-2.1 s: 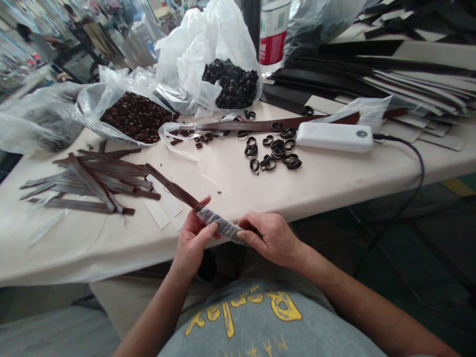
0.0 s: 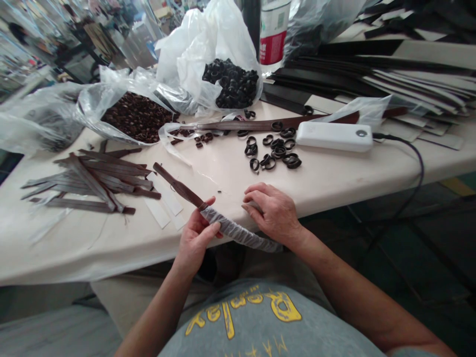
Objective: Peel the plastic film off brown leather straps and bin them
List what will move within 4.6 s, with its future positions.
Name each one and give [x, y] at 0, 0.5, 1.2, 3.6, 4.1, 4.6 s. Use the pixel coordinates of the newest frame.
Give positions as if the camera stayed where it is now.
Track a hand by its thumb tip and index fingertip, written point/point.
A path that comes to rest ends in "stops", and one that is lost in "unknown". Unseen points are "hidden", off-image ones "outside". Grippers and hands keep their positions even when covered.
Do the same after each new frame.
brown leather strap with plastic sleeve: [213, 216] [210, 214] [212, 215] outside hidden hidden
left hand: [217, 222]/[212, 200] [218, 222]/[211, 198] [222, 229]/[218, 202] outside [84, 203]/[99, 183] [107, 186]/[123, 177]
right hand: [243, 204]/[244, 204] [240, 230]/[238, 229] [237, 236]/[239, 242] unknown

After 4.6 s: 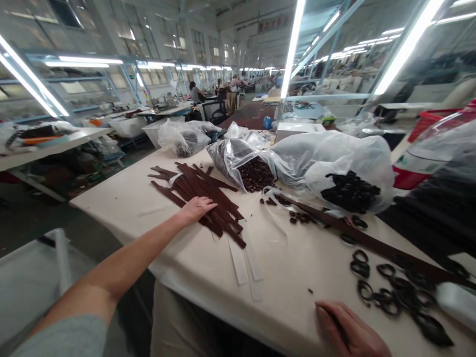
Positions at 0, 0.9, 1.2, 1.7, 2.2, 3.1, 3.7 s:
brown leather strap: hidden [212, 229] [243, 285] [286, 318] outside outside outside
left hand: [205, 207]/[217, 205] [208, 228]/[214, 222] outside unknown
right hand: [320, 316]/[315, 305] [322, 312]/[315, 305] [261, 284]/[249, 287] [257, 273]/[254, 273] outside [395, 346]/[374, 346] [387, 336]/[361, 324]

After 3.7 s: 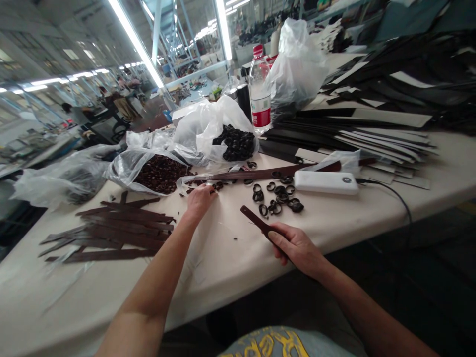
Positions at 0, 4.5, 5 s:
brown leather strap: [281, 241] [204, 310] [222, 308]
left hand: [216, 194]/[216, 193] [201, 310]/[206, 302] [208, 304]/[212, 303]

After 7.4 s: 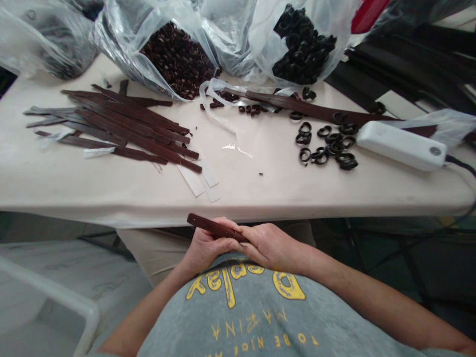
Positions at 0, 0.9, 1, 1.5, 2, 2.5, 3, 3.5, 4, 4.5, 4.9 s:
brown leather strap: [227, 232] [248, 202] [343, 177] [350, 254] [289, 244] [354, 206] [337, 188] [340, 185] [342, 188] [336, 184] [336, 187]
translucent plastic sleeve: [216, 90] [216, 90] [216, 90] [216, 90] [216, 90] [216, 90] [216, 90] [216, 90] [216, 90] [228, 98] [240, 102]
left hand: [242, 244]/[238, 231] [251, 255]/[244, 208] [274, 250]/[274, 225] [263, 252]/[273, 247] [281, 243]/[273, 241] [252, 180]/[245, 153] [245, 173]/[245, 167] [223, 148]/[229, 149] [240, 112]/[244, 103] [229, 107]/[234, 99] [241, 102]/[246, 107]
right hand: [232, 246]/[234, 243] [242, 229]/[245, 237] [282, 222]/[271, 222] unknown

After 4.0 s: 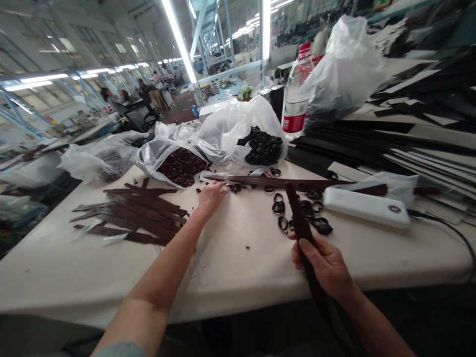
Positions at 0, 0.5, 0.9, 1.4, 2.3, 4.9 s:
brown leather strap: [312, 263] [306, 257] [308, 261] [294, 300] [280, 306] [134, 327]
translucent plastic sleeve: [212, 177] [218, 179] [222, 188] [237, 249] [224, 223] [131, 296]
left hand: [225, 191]/[228, 184] [217, 188]/[220, 182] [216, 197]/[222, 196] [232, 243]/[231, 236] [225, 233]/[227, 235] [119, 350]/[142, 298]
right hand: [300, 238]/[290, 238] [294, 237]/[287, 237] [295, 236]/[287, 236] [257, 262]/[247, 263] [279, 310]/[277, 322] unknown

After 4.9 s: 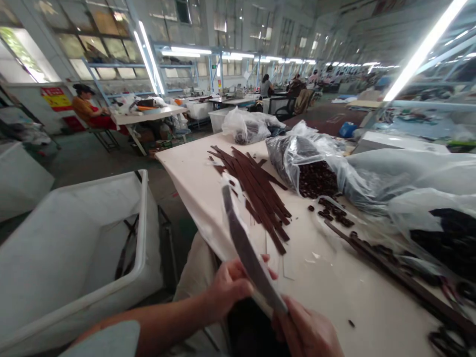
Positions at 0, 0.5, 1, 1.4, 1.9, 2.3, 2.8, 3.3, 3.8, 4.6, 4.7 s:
brown leather strap: [262, 278] [243, 273] [255, 272] [261, 267] [264, 272] [264, 277] [266, 282] [282, 298] outside outside outside
translucent plastic sleeve: [244, 243] [232, 243] [246, 239] [255, 240] [261, 262] [273, 293] [275, 305] [298, 341] outside outside outside
left hand: [256, 284]/[266, 261] [237, 257]/[244, 248] [254, 263]/[261, 261] [260, 263]/[266, 262] [269, 275]/[274, 269] [273, 284]/[278, 277] [273, 285]/[278, 283] [268, 249]/[272, 252] [290, 259]/[287, 250] [327, 339]/[320, 329] [323, 334]/[317, 324]

